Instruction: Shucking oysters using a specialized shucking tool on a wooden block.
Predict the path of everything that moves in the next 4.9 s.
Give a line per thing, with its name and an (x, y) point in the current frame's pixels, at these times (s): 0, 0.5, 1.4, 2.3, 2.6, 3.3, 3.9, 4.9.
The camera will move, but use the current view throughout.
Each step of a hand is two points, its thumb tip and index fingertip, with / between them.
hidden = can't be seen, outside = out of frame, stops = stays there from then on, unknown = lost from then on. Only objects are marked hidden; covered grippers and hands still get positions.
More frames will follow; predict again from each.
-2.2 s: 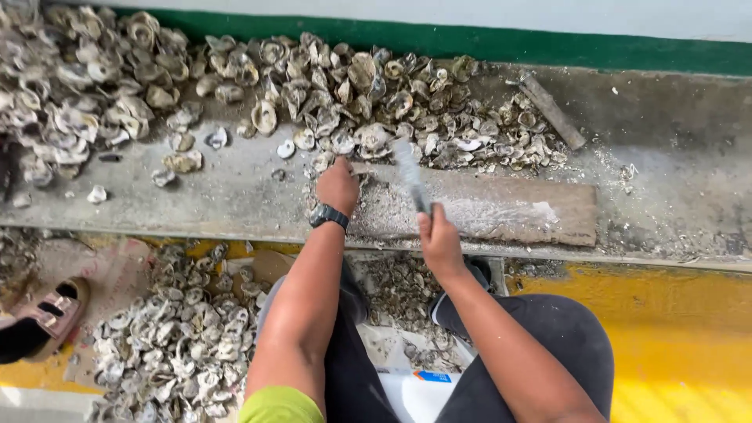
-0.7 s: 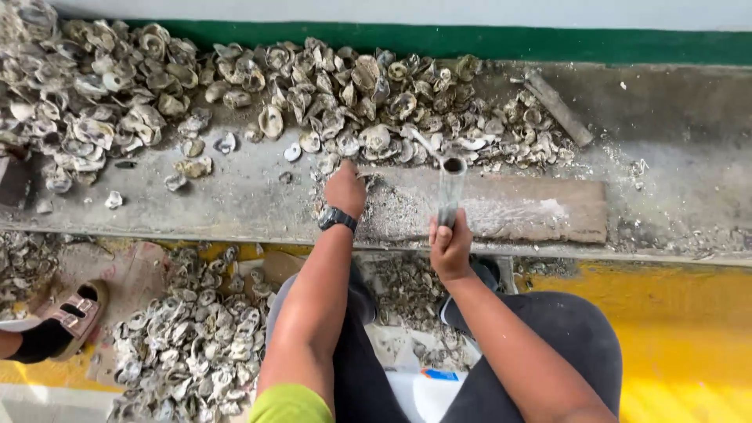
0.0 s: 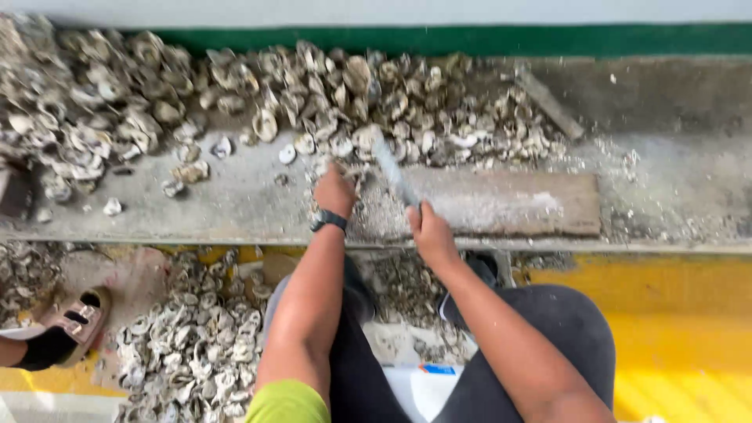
metal pipe shucking tool: (403, 188) (397, 211) (410, 190) (401, 206) (397, 216) (409, 212) (409, 214) (415, 198)
small gray oyster shell: (354, 180) (354, 194) (354, 188) (356, 194) (358, 194) stops
left hand: (352, 188)/(337, 172) (345, 190)/(338, 195) (343, 175)/(343, 175) (344, 189)/(340, 184) (345, 189)/(338, 187) (347, 190)/(345, 193) (353, 192)/(345, 194) (352, 192)/(350, 182)

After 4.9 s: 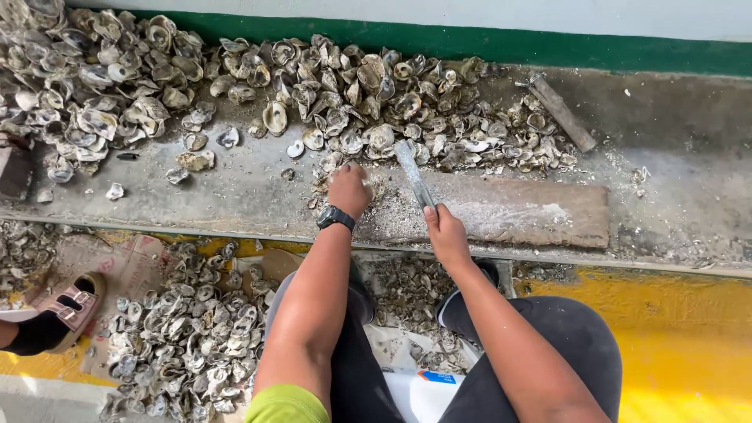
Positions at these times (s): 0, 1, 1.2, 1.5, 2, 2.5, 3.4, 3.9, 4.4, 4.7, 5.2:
metal pipe shucking tool: (423, 194) (416, 208) (408, 209) (413, 211) (444, 199) (441, 205) (448, 201) (446, 195) (415, 206) (425, 196) (427, 195)
small gray oyster shell: (370, 184) (372, 186) (369, 181) (373, 184) (358, 173) (230, 291) hidden hidden hidden hidden hidden
mottled oyster shell: hidden hidden hidden hidden hidden hidden (323, 170) (336, 159) (360, 176) stops
left hand: (360, 185)/(358, 175) (372, 194)/(362, 176) (368, 188)/(362, 172) (367, 188)/(362, 176) (357, 182)/(350, 172) (231, 285)/(219, 286) (321, 172)/(320, 162) (324, 157)/(330, 163) (348, 177)/(342, 176) (352, 182)/(352, 177) (359, 179)/(361, 172)
right hand: (426, 207)/(432, 222) (423, 218)/(431, 226) (423, 220)/(431, 228) (422, 220)/(430, 229) (447, 202)/(439, 220) (443, 201)/(435, 220) (447, 198)/(441, 214) (444, 197)/(440, 214) (412, 212)/(426, 225) (422, 205)/(431, 216) (424, 203)/(430, 217)

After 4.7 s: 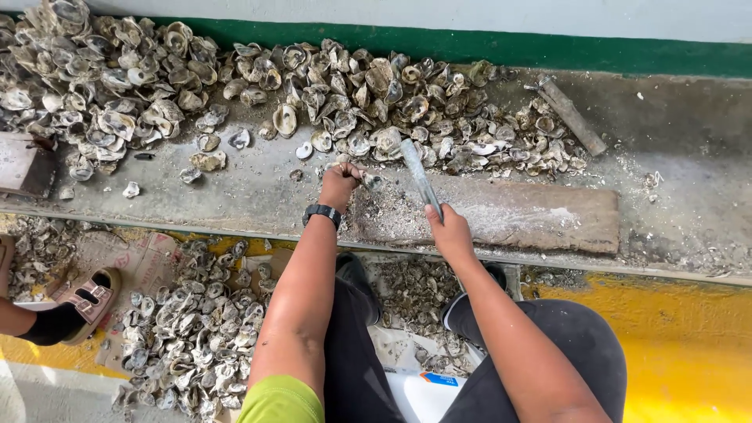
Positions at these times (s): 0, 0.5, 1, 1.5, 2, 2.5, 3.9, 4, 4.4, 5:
metal pipe shucking tool: (429, 197) (431, 197) (436, 196) (434, 205) (429, 215) (414, 214) (448, 202) (446, 199) (440, 200) (419, 221)
mottled oyster shell: (369, 180) (366, 181) (381, 190) (378, 188) (383, 189) (379, 190) (381, 177) (387, 203) (392, 190) (377, 198)
left hand: (358, 182)/(358, 177) (364, 179)/(367, 172) (368, 207)/(359, 191) (373, 189)/(367, 194) (372, 190)/(369, 204) (372, 188)/(373, 205) (372, 191)/(368, 188) (366, 189)/(367, 185) (386, 199)/(394, 178) (355, 198)/(351, 195)
right hand: (426, 207)/(434, 218) (427, 205)/(433, 219) (432, 202)/(435, 218) (433, 215)/(440, 224) (426, 228)/(437, 231) (424, 228)/(436, 223) (448, 208)/(445, 223) (447, 206)/(445, 222) (443, 208)/(446, 221) (420, 232)/(429, 239)

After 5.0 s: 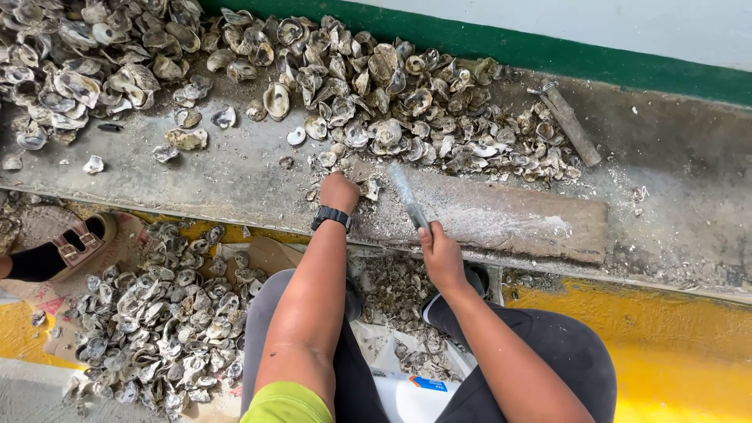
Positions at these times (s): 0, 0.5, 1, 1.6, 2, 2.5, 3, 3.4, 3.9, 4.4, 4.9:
metal pipe shucking tool: (417, 216) (416, 216) (445, 216) (408, 213) (414, 215) (453, 194) (454, 193) (471, 194) (486, 190) (481, 192) (421, 210)
mottled oyster shell: (369, 188) (374, 189) (375, 187) (368, 186) (371, 183) (380, 169) (357, 182) (175, 302) hidden hidden hidden
round pale oyster shell: (388, 133) (388, 133) (388, 133) (388, 133) (388, 133) (388, 133) (388, 133) (388, 133) (388, 133) (385, 129) (357, 177)
left hand: (346, 187)/(342, 184) (351, 187)/(345, 184) (349, 184)/(343, 183) (355, 188)/(350, 190) (363, 185)/(349, 174) (372, 167)/(365, 168) (352, 177)/(346, 171) (178, 298)/(142, 303) (374, 144)/(377, 120) (381, 141)/(375, 122) (348, 169)/(344, 166)
right hand: (419, 228)/(426, 235) (422, 228)/(429, 229) (435, 229)/(434, 230) (420, 228)/(432, 235) (414, 230)/(429, 232) (444, 206)/(450, 214) (448, 199)/(450, 213) (470, 192)/(459, 206) (485, 187)/(471, 201) (480, 187)/(467, 203) (419, 219)/(429, 228)

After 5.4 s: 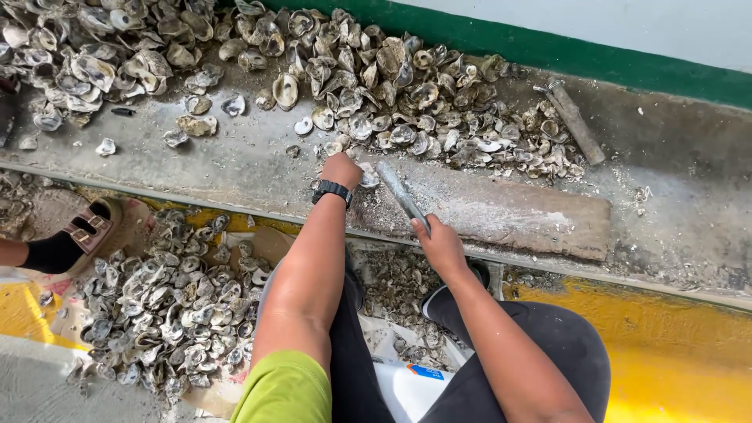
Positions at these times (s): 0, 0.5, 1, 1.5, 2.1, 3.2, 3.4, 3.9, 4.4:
metal pipe shucking tool: (412, 210) (412, 207) (422, 206) (403, 212) (413, 207) (450, 195) (459, 193) (430, 193) (429, 198)
round pale oyster shell: (368, 175) (366, 177) (366, 177) (365, 179) (366, 174) (377, 157) (383, 144) (375, 136) (375, 134)
left hand: (353, 168)/(347, 167) (350, 171)/(345, 171) (352, 171)/(346, 173) (354, 172)/(349, 173) (352, 169)/(348, 172) (367, 158)/(368, 150) (368, 147)/(367, 139) (356, 137)/(358, 130) (357, 136)/(355, 131)
right hand: (413, 219)/(426, 228) (414, 217)/(423, 229) (420, 219)/(426, 227) (419, 223)/(426, 228) (419, 224)/(430, 226) (452, 202)/(444, 218) (460, 200)/(447, 216) (437, 212)/(440, 217) (437, 211)/(441, 221)

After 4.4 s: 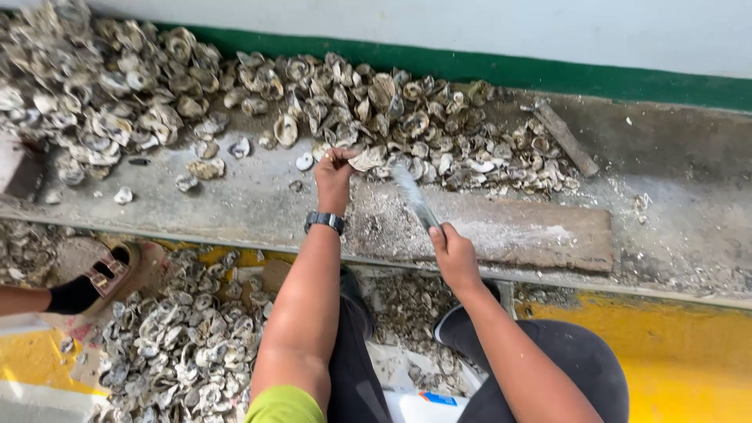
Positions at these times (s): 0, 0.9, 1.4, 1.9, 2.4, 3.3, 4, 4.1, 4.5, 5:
metal pipe shucking tool: (424, 215) (434, 213) (455, 210) (463, 222) (465, 222) (436, 233) (426, 223) (420, 227) (412, 231) (434, 227)
round pale oyster shell: (368, 159) (375, 173) (356, 165) (218, 316) hidden hidden hidden hidden hidden hidden
left hand: (353, 162)/(350, 157) (367, 172)/(360, 174) (345, 160)/(342, 163) (232, 320)/(213, 325) (352, 171)/(353, 157) (375, 195)/(364, 198) (365, 198)/(361, 197) (365, 199)/(362, 198) (363, 189)/(361, 188) (361, 190)/(361, 192)
right hand: (433, 227)/(438, 237) (434, 226)/(440, 233) (458, 216)/(447, 228) (462, 211)/(454, 227) (459, 213)/(455, 226) (427, 231)/(429, 244) (427, 236)/(436, 241) (424, 239)/(435, 244) (421, 245)/(431, 249) (426, 242)/(433, 240)

